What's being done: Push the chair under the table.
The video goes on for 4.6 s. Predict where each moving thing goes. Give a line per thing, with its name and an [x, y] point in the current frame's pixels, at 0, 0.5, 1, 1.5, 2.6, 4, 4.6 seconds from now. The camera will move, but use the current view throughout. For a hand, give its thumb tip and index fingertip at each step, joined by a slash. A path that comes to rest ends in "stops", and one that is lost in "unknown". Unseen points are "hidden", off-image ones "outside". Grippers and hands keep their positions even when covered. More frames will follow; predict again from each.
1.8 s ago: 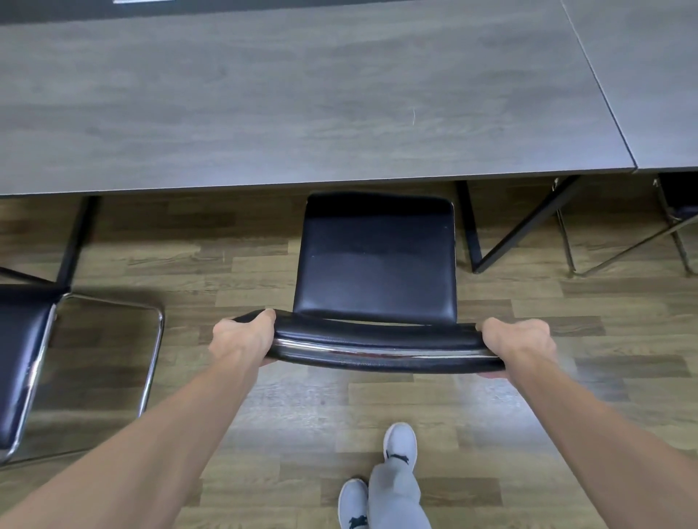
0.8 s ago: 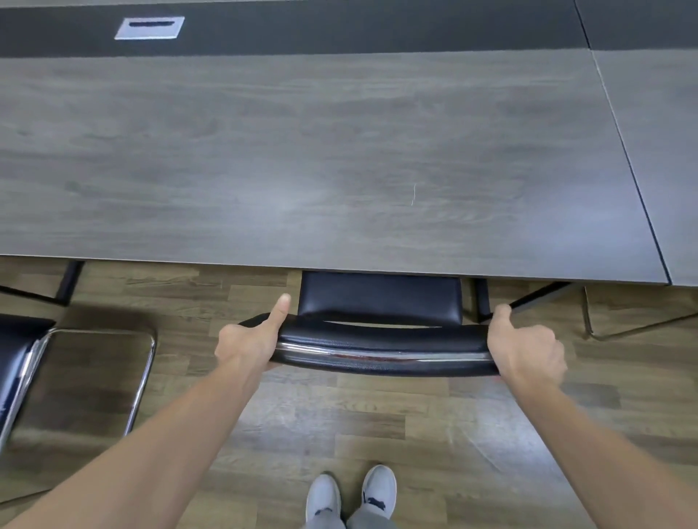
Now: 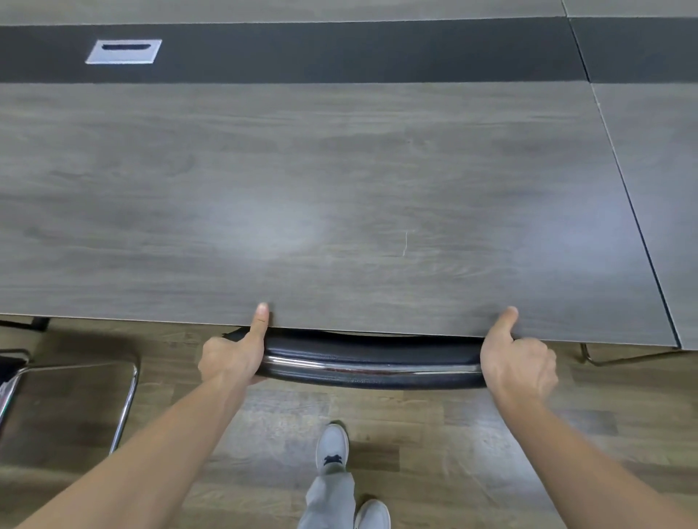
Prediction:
black chair with chrome frame: [373, 358] [374, 358] [378, 340] [442, 285] stops
left hand: [264, 303]/[240, 350] [260, 304]/[240, 351] [260, 326]/[229, 345] [273, 364]/[273, 384] unknown
right hand: [517, 310]/[511, 353] [522, 319]/[521, 353] [489, 346]/[509, 358] [514, 353]/[518, 332] unknown

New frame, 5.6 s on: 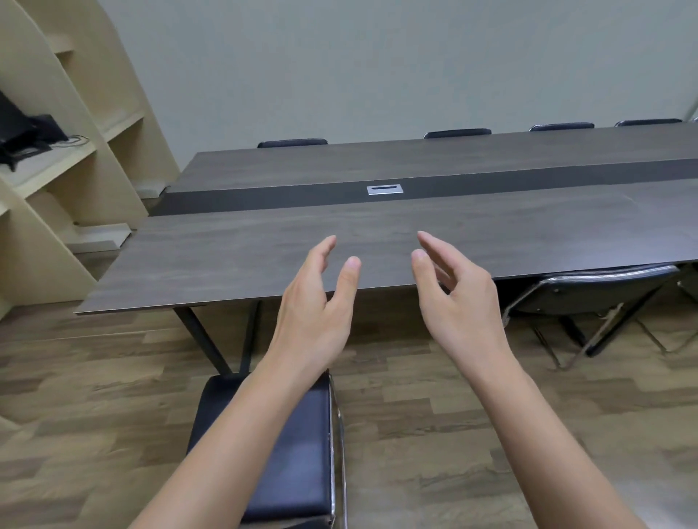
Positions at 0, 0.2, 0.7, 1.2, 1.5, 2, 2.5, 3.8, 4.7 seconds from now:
black chair with chrome frame: [286, 458] [286, 458] [286, 458] [286, 458] [286, 458] [286, 458] [286, 458] [262, 479] [270, 454]
left hand: [354, 260]/[333, 231] [306, 273]/[290, 242] [200, 305]/[199, 272] [59, 411]/[76, 366] [19, 389]/[40, 351] [80, 424]/[94, 396] [130, 478]/[129, 455] outside [143, 495]/[105, 522]
right hand: [418, 252]/[420, 229] [367, 267]/[373, 242] [284, 300]/[298, 271] [176, 410]/[203, 369] [142, 386]/[168, 355] [196, 405]/[218, 388] [239, 466]/[260, 453] outside [296, 479]/[332, 484]

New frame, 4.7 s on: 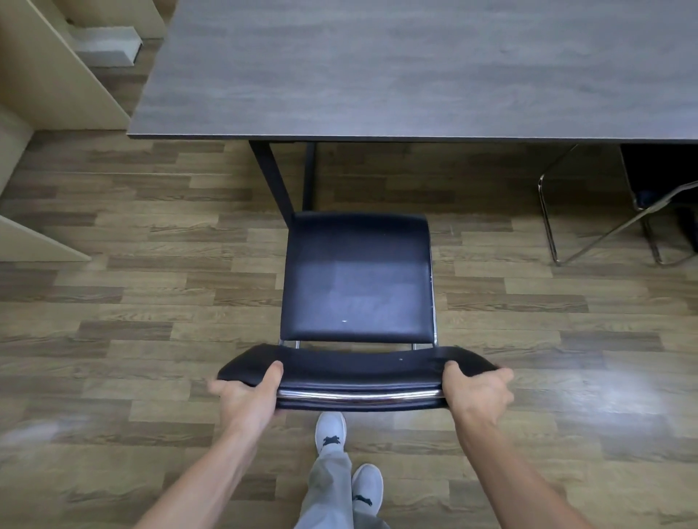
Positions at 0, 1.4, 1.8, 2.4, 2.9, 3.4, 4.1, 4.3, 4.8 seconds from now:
black chair with chrome frame: [358, 316] [367, 277] [368, 249] [371, 233] [378, 214] [380, 193] [377, 171] [379, 167] [380, 159]
left hand: [280, 360]/[239, 377] [294, 302]/[259, 315] [299, 260]/[263, 277] [304, 224]/[263, 238] [319, 188]/[275, 209] [305, 124]/[277, 179] [301, 115]/[279, 158] [300, 114]/[277, 155] [310, 133]/[274, 150]
right hand: [454, 366]/[493, 374] [458, 307]/[495, 322] [454, 269]/[488, 285] [457, 231]/[487, 244] [478, 183]/[494, 207] [485, 138]/[494, 182] [479, 113]/[503, 151] [481, 114]/[502, 152] [487, 117]/[486, 158]

